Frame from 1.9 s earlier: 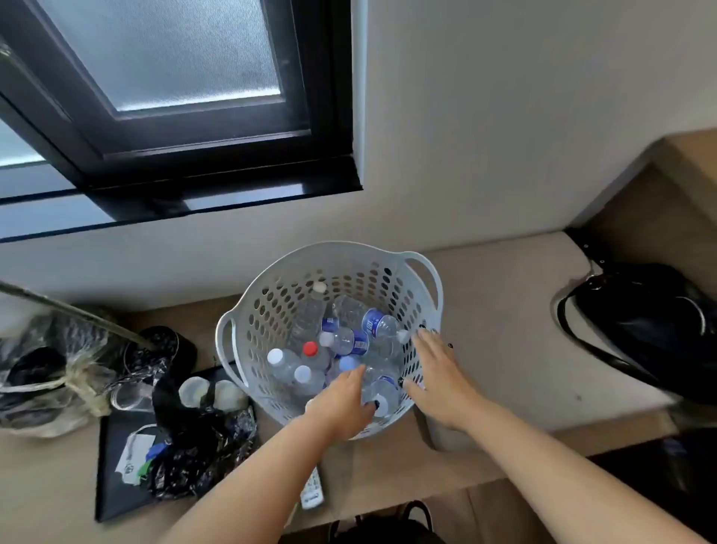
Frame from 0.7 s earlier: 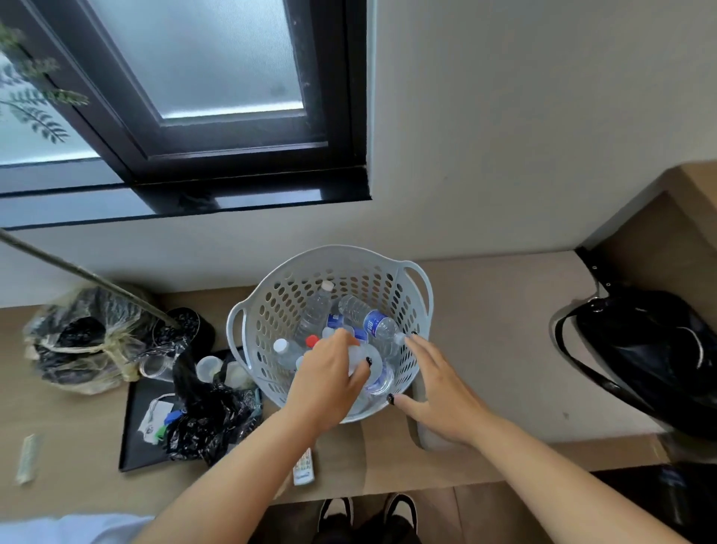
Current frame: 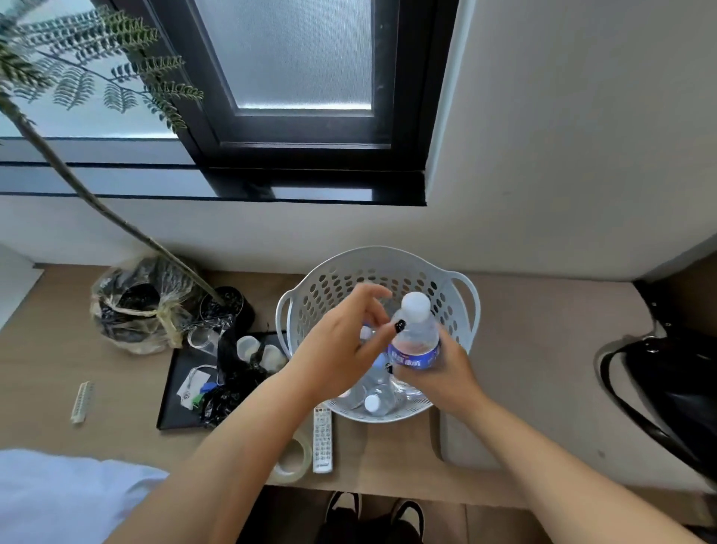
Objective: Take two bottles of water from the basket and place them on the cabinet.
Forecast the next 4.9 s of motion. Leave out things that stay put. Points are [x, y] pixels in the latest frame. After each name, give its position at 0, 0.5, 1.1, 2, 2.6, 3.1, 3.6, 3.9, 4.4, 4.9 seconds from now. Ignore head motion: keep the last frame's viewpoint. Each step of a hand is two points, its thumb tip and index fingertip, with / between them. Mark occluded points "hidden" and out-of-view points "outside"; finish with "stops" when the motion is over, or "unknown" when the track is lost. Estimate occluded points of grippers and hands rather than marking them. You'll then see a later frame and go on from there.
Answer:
clear water bottle with blue label: [413, 353] [432, 354] [417, 365] [426, 340] [552, 358] [694, 427] outside outside hidden hidden
clear water bottle with blue label: hidden hidden [349, 366] [343, 286] [462, 220] [675, 237] outside outside hidden hidden
left hand: [395, 324]/[391, 296] [358, 371]/[350, 342] [338, 365]/[345, 353] [319, 229]/[335, 215] [426, 32]/[463, 23] [710, 273]/[675, 96] outside outside unknown
right hand: [392, 369]/[405, 333] [411, 370]/[428, 336] [399, 379]/[413, 348] [398, 353]/[412, 320] [516, 358]/[520, 302] [635, 408]/[672, 360] outside unknown

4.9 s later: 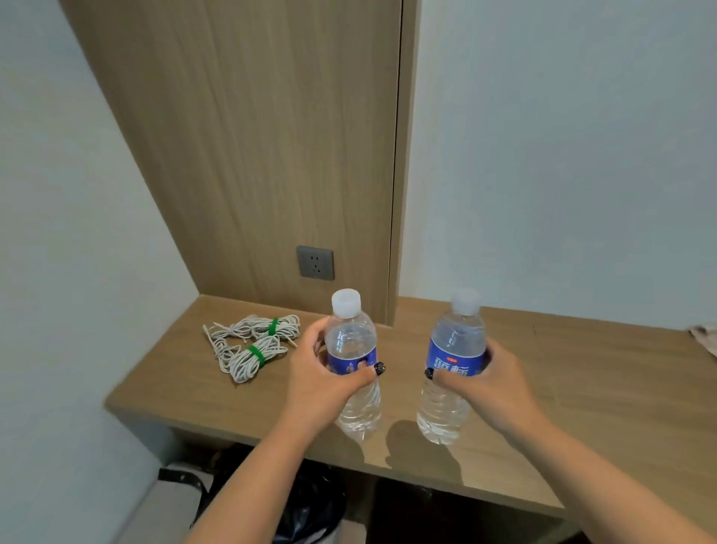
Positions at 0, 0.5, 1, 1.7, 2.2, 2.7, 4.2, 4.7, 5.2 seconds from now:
clear water bottle with blue label: [453, 368] [461, 309] [442, 275] [419, 277] [413, 275] [412, 272] stops
clear water bottle with blue label: [354, 365] [399, 305] [404, 284] [391, 282] [388, 280] [387, 280] [451, 279] [442, 277] [437, 277]
left hand: [376, 376]/[343, 321] [416, 315]/[387, 274] [420, 294]/[392, 263] [403, 297]/[381, 267] [400, 295]/[377, 265] [399, 296]/[375, 264] [432, 291]/[418, 267] [430, 312]/[406, 280] [429, 304]/[402, 273]
right hand: [429, 382]/[447, 345] [446, 325]/[457, 298] [433, 284]/[439, 267] [410, 282]/[420, 270] [402, 279]/[417, 269] [401, 276]/[410, 274] [442, 304]/[451, 282] [436, 300]/[445, 281] [426, 296]/[438, 281]

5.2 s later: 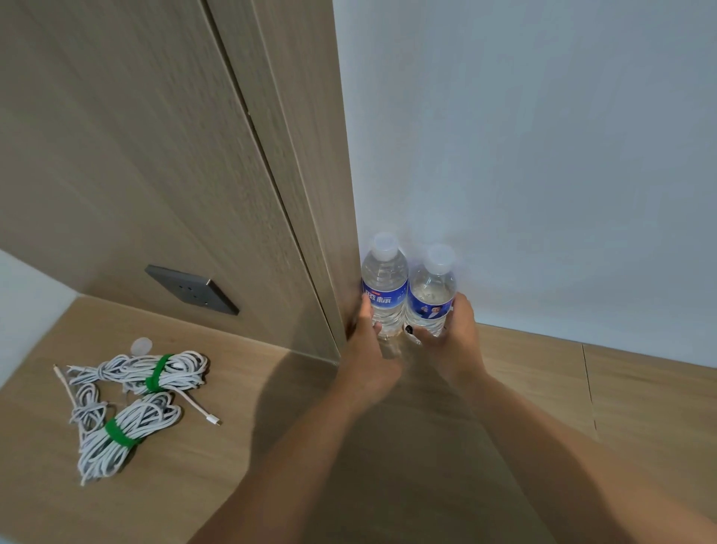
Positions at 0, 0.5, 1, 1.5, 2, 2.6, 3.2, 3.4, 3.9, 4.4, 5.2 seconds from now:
left hand: [407, 361]/[366, 291] [402, 356]/[367, 291] [395, 367]/[374, 293] [364, 421]/[345, 313] outside/[194, 434] unknown
right hand: [409, 328]/[432, 299] [417, 323]/[437, 301] [415, 347]/[443, 312] [397, 394]/[418, 316] [347, 498]/[370, 360] outside unknown

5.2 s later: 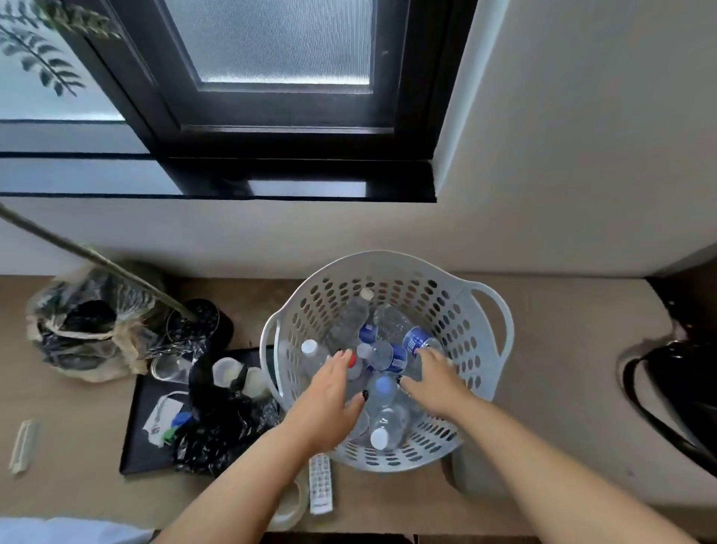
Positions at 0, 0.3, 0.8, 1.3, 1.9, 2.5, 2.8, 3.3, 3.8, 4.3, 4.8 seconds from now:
clear water bottle with blue label: [384, 356] [384, 356] [378, 360] [423, 353] [571, 339] [376, 378] [323, 362] [335, 353] [339, 357] [349, 370] [441, 425]
clear water bottle with blue label: [406, 332] [406, 332] [406, 332] [406, 332] [406, 332] [406, 332] [406, 332] [394, 337] [396, 337] [434, 335] [555, 332]
left hand: [365, 387]/[349, 342] [360, 370]/[345, 336] [355, 359]/[342, 332] [394, 351]/[379, 321] [578, 420]/[449, 276] [422, 405]/[379, 351] [349, 376]/[329, 345] [356, 354]/[342, 336] [364, 357]/[344, 339] [390, 387]/[366, 362] [552, 443]/[485, 398]
right hand: [400, 376]/[415, 348] [380, 359]/[393, 333] [370, 360]/[368, 342] [430, 333]/[436, 309] [611, 231]/[634, 232] [437, 330]/[433, 303] [417, 338]/[417, 342] [395, 359]/[406, 355] [391, 359]/[408, 356] [428, 338]/[445, 347] [561, 310]/[531, 328]

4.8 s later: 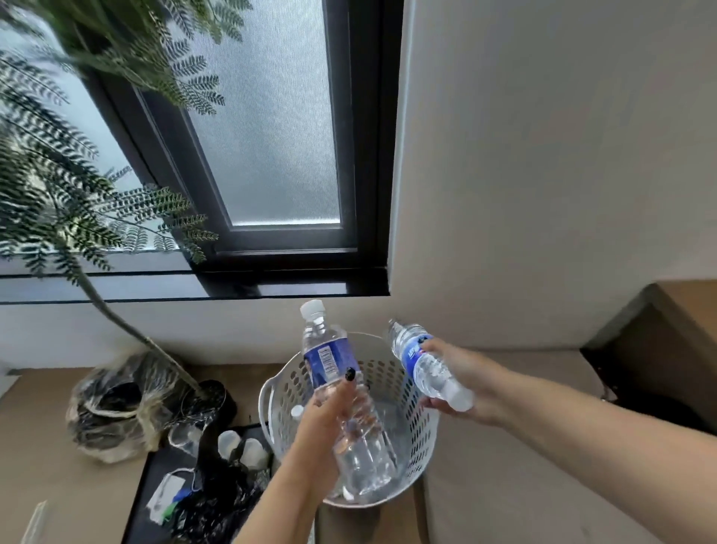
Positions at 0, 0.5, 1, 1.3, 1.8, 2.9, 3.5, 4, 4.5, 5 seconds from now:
clear water bottle with blue label: [345, 398] [335, 355] [333, 385] [315, 427] [328, 498] outside outside outside outside outside
clear water bottle with blue label: [423, 363] [479, 317] [459, 292] [436, 320] [572, 498] hidden hidden outside outside outside
left hand: [369, 381]/[374, 391] [356, 334]/[377, 325] [347, 366]/[392, 351] [325, 418]/[391, 386] [339, 532]/[414, 475] outside outside outside outside outside
right hand: [413, 347]/[409, 361] [489, 332]/[499, 307] [495, 230]/[504, 174] [465, 221]/[489, 205] [499, 431]/[571, 409] outside unknown

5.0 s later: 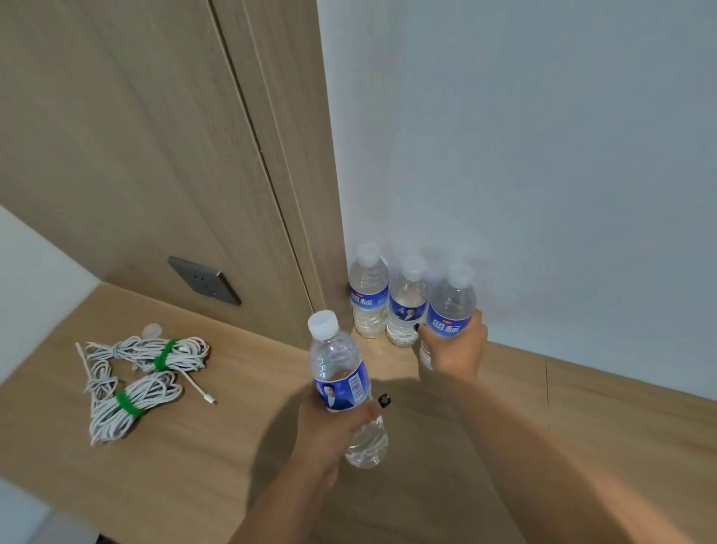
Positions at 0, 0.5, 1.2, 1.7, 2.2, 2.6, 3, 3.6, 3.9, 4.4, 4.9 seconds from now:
clear water bottle with blue label: [347, 390] [344, 401] [326, 410] [316, 431] [329, 431] [332, 433] [336, 437] [348, 434] [335, 415] [319, 415] [305, 403]
left hand: [385, 410]/[360, 383] [384, 420]/[357, 391] [365, 433]/[350, 398] [358, 449]/[338, 421] [369, 448]/[348, 421] [371, 455]/[353, 426] [375, 457]/[353, 427] [388, 455]/[366, 420] [374, 433]/[350, 399] [360, 426]/[337, 400] [340, 417]/[323, 394]
right hand: [415, 330]/[450, 314] [419, 327]/[450, 314] [388, 260]/[403, 255] [399, 269]/[406, 253] [431, 274]/[396, 266] [415, 270]/[401, 249] [414, 275]/[396, 247] [435, 354]/[478, 326] [433, 337]/[457, 326] [418, 337]/[452, 339] [393, 323]/[457, 333]

